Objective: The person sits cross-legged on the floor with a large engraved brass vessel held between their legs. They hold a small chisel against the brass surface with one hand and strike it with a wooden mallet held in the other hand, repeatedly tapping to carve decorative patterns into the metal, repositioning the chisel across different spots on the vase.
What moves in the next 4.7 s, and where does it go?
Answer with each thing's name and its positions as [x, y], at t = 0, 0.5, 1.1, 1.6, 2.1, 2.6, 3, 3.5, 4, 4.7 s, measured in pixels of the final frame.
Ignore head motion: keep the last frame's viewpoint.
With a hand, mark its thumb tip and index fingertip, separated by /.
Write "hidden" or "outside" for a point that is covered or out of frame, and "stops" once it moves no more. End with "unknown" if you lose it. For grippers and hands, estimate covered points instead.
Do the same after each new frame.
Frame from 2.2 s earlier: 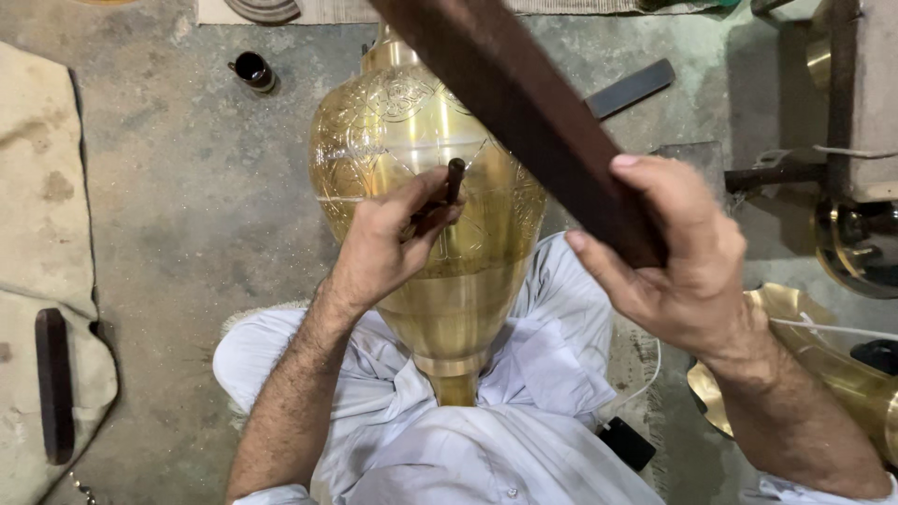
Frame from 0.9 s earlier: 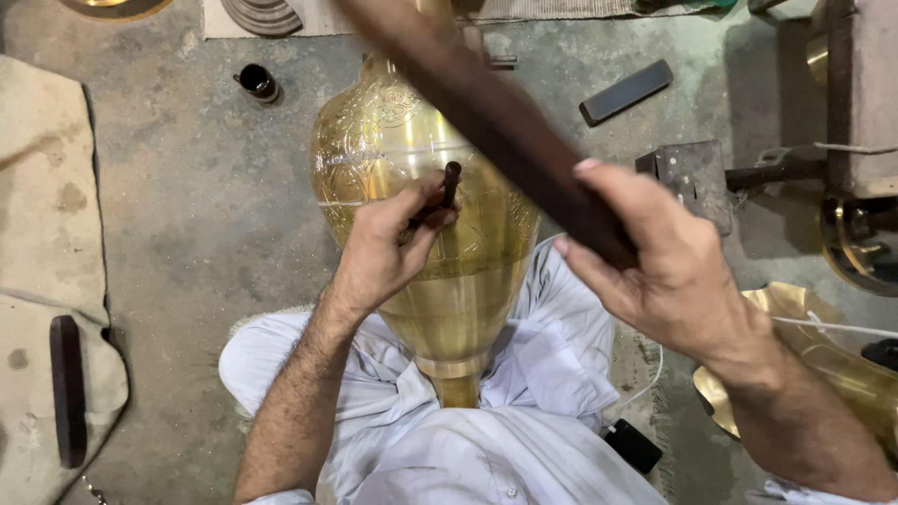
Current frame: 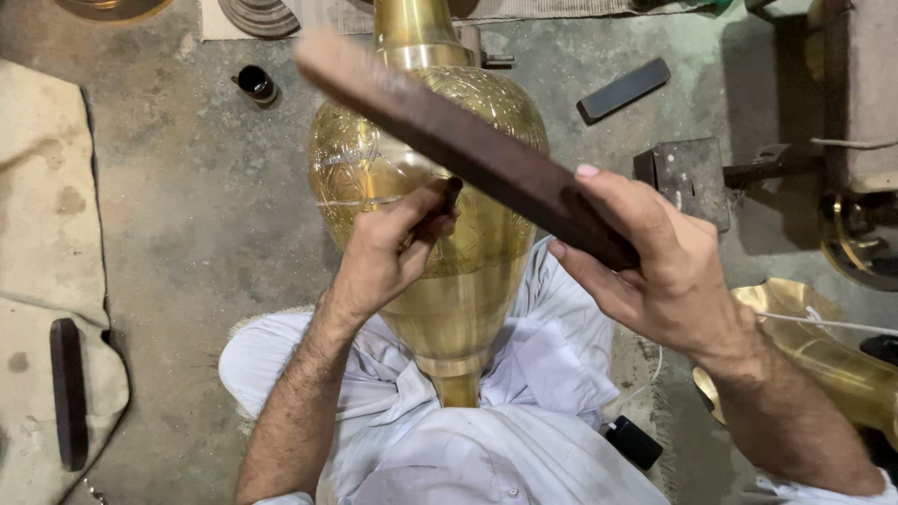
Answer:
long wooden mallet with worn pale tip: [473, 150] [497, 120] [492, 146] [478, 170] [476, 188] [478, 156] [482, 147] [487, 165] [445, 200] [628, 269]
small dark metal chisel: [449, 201] [449, 199] [448, 198] [449, 204] [448, 216] [448, 216] [447, 221] [447, 221] [426, 232] [472, 225]
left hand: [444, 221]/[446, 196] [440, 226]/[444, 190] [439, 225]/[442, 184] [445, 230]/[447, 197] [445, 237]/[447, 205] [440, 240]/[445, 203] [445, 245]/[446, 219] [440, 247]/[439, 212] [434, 249]/[427, 224] [473, 243]/[485, 208]
right hand: [558, 254]/[592, 180] [550, 242]/[580, 163] [567, 244]/[583, 182] [556, 253]/[563, 195] [558, 273]/[563, 208] [559, 273]/[585, 205] [564, 267]/[605, 204] [564, 268]/[587, 203] [546, 288]/[540, 229] [569, 352]/[598, 311]

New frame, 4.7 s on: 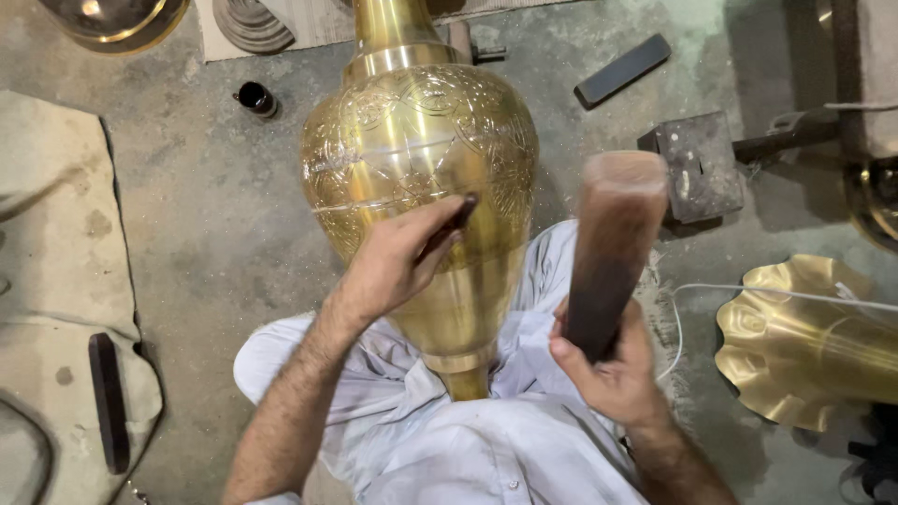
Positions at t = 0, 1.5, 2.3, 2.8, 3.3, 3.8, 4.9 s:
long wooden mallet with worn pale tip: [610, 255] [586, 237] [570, 258] [588, 273] [554, 279] [587, 217] [363, 231]
small dark metal chisel: [452, 222] [496, 238] [495, 242] [491, 248] [490, 264] [411, 222] hidden
left hand: [455, 240]/[463, 204] [481, 252]/[507, 229] [481, 255]/[505, 235] [474, 258]/[504, 238] [459, 258]/[496, 259] [422, 241]/[419, 225] [413, 275]/[407, 256]
right hand: [555, 342]/[582, 300] [572, 317]/[632, 267] [554, 338]/[597, 296] [553, 342]/[606, 305] [538, 339]/[591, 301] [574, 331]/[612, 243] [473, 278]/[423, 239]

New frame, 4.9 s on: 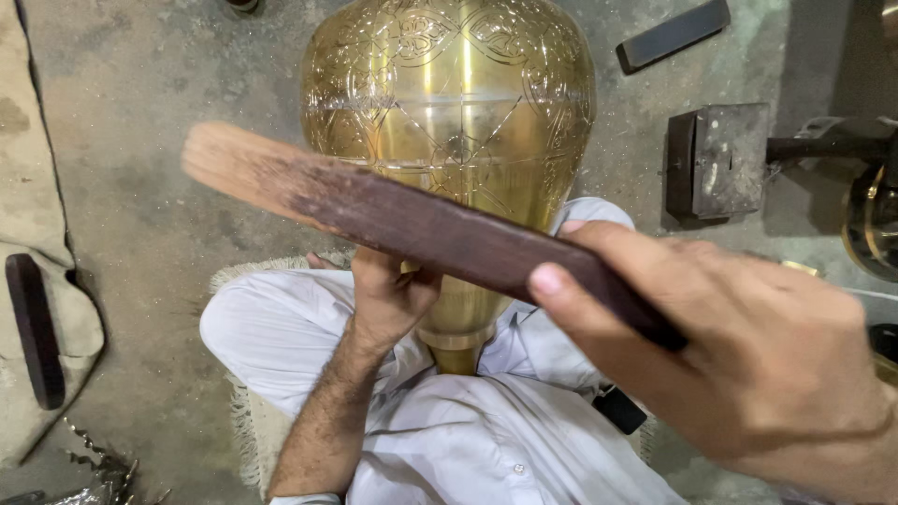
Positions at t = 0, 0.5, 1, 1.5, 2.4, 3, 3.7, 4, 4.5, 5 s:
long wooden mallet with worn pale tip: [428, 233] [560, 131] [679, 119] [729, 105] [756, 184] [697, 138] [674, 29] outside outside outside
small dark metal chisel: hidden [352, 210] [448, 173] [533, 148] [551, 158] [534, 147] [562, 125] [574, 115] [596, 107] [591, 113]
left hand: [435, 256]/[434, 235] [376, 224]/[348, 200] [471, 188]/[449, 155] [549, 162]/[532, 128] [547, 193]/[522, 161] [540, 199]/[503, 152] [515, 178]/[517, 131] [564, 147]/[569, 138] [585, 140]/[599, 86] [575, 146]/[595, 95]
right hand: [573, 319]/[518, 261] [691, 319]/[812, 249] [698, 280]/[784, 206] [742, 243]/[835, 171] [833, 257]/[797, 202] [800, 215]/[781, 147] [778, 149]/[805, 82] [764, 155]/[833, 74] [768, 122]/[842, 56] [808, 127]/outside

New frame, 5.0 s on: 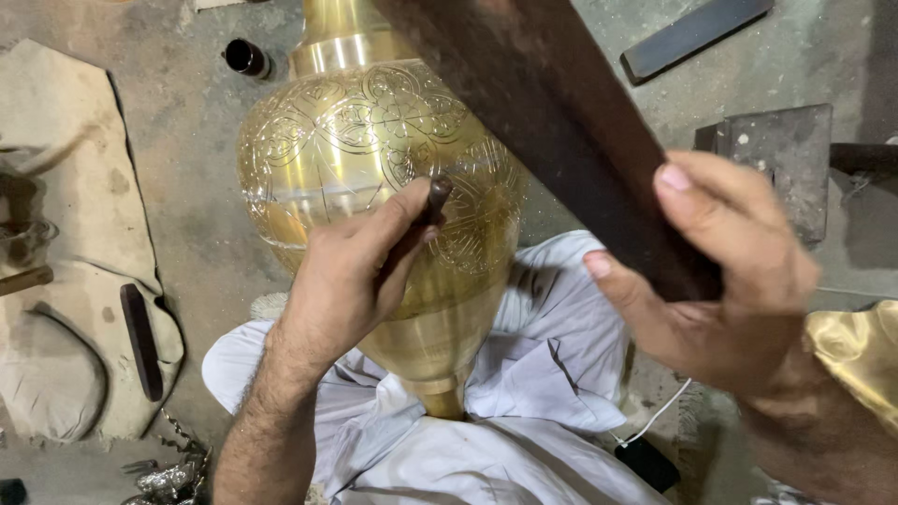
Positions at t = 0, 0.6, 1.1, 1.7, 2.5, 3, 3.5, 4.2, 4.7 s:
long wooden mallet with worn pale tip: [540, 105] [474, 149] [494, 147] [493, 186] [494, 197] [493, 197] [509, 206] [620, 172] [614, 185]
small dark metal chisel: [434, 202] [439, 210] [446, 210] [444, 223] [445, 231] [448, 239] [448, 238] [451, 242] [452, 252]
left hand: [423, 235]/[432, 186] [428, 240]/[438, 194] [434, 245]/[445, 196] [432, 252]/[451, 206] [432, 259]/[451, 214] [437, 262]/[457, 220] [436, 263]/[451, 221] [434, 271]/[456, 226] [433, 279]/[458, 237]
right hand: [593, 246]/[669, 173] [591, 283]/[607, 229] [583, 297]/[624, 231] [579, 303]/[596, 246] [577, 317]/[598, 258] [566, 324]/[591, 272] [572, 329]/[597, 277] [609, 323]/[711, 279] [613, 335]/[705, 303]

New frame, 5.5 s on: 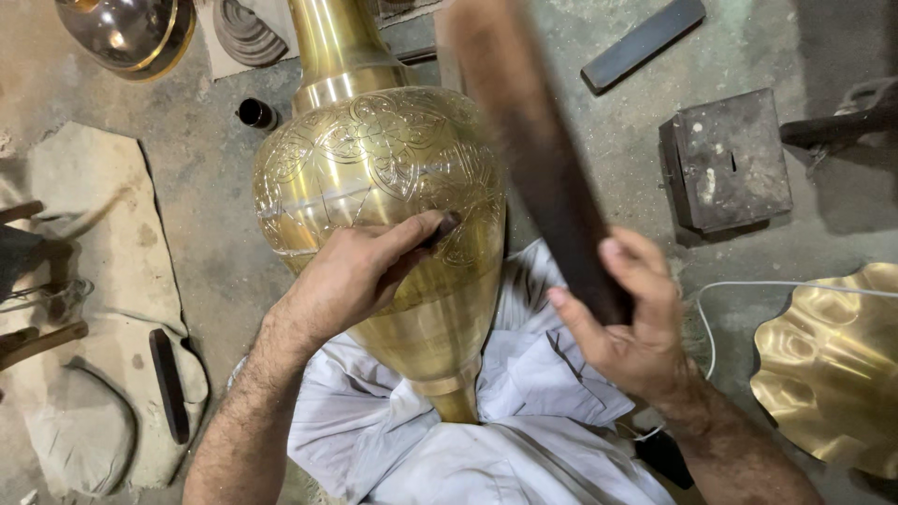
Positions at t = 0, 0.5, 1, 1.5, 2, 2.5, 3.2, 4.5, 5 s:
long wooden mallet with worn pale tip: [540, 161] [550, 159] [467, 215] [498, 237] [517, 257] [525, 255] [283, 273] [393, 201] [341, 227]
small dark metal chisel: [436, 233] [440, 233] [429, 249] [439, 250] [459, 268] [455, 265] hidden [307, 266] [316, 271]
left hand: [422, 261]/[441, 220] [424, 258]/[447, 215] [402, 275]/[440, 232] [406, 277]/[452, 230] [417, 274]/[466, 256] [431, 286]/[471, 262] [376, 300]/[341, 272] [331, 266]/[300, 260] [341, 272]/[298, 264]
right hand: [562, 291]/[619, 244] [577, 298]/[638, 240] [529, 301]/[548, 250] [541, 329]/[562, 279] [535, 345]/[570, 311] [532, 345]/[569, 306] [454, 315]/[404, 298] [504, 262]/[458, 214] [441, 279]/[370, 235]

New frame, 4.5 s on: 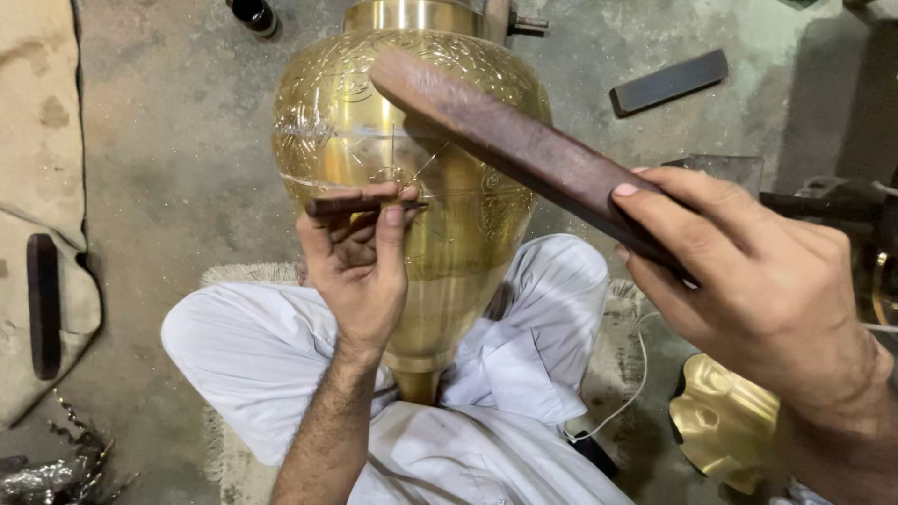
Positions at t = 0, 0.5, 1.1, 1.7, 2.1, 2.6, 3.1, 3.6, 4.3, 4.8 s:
long wooden mallet with worn pale tip: [533, 157] [488, 169] [351, 233] [247, 257] [268, 255] [268, 249] [289, 248] [245, 269] [336, 258] [331, 247]
right hand: [635, 254]/[633, 192] [601, 256]/[539, 188] [449, 349]/[339, 276] [417, 305]/[322, 246] [406, 303]/[298, 257] [416, 305]/[304, 253] [421, 305]/[310, 246] [401, 325]/[307, 268] [406, 324]/[344, 255] [426, 309]/[357, 245]

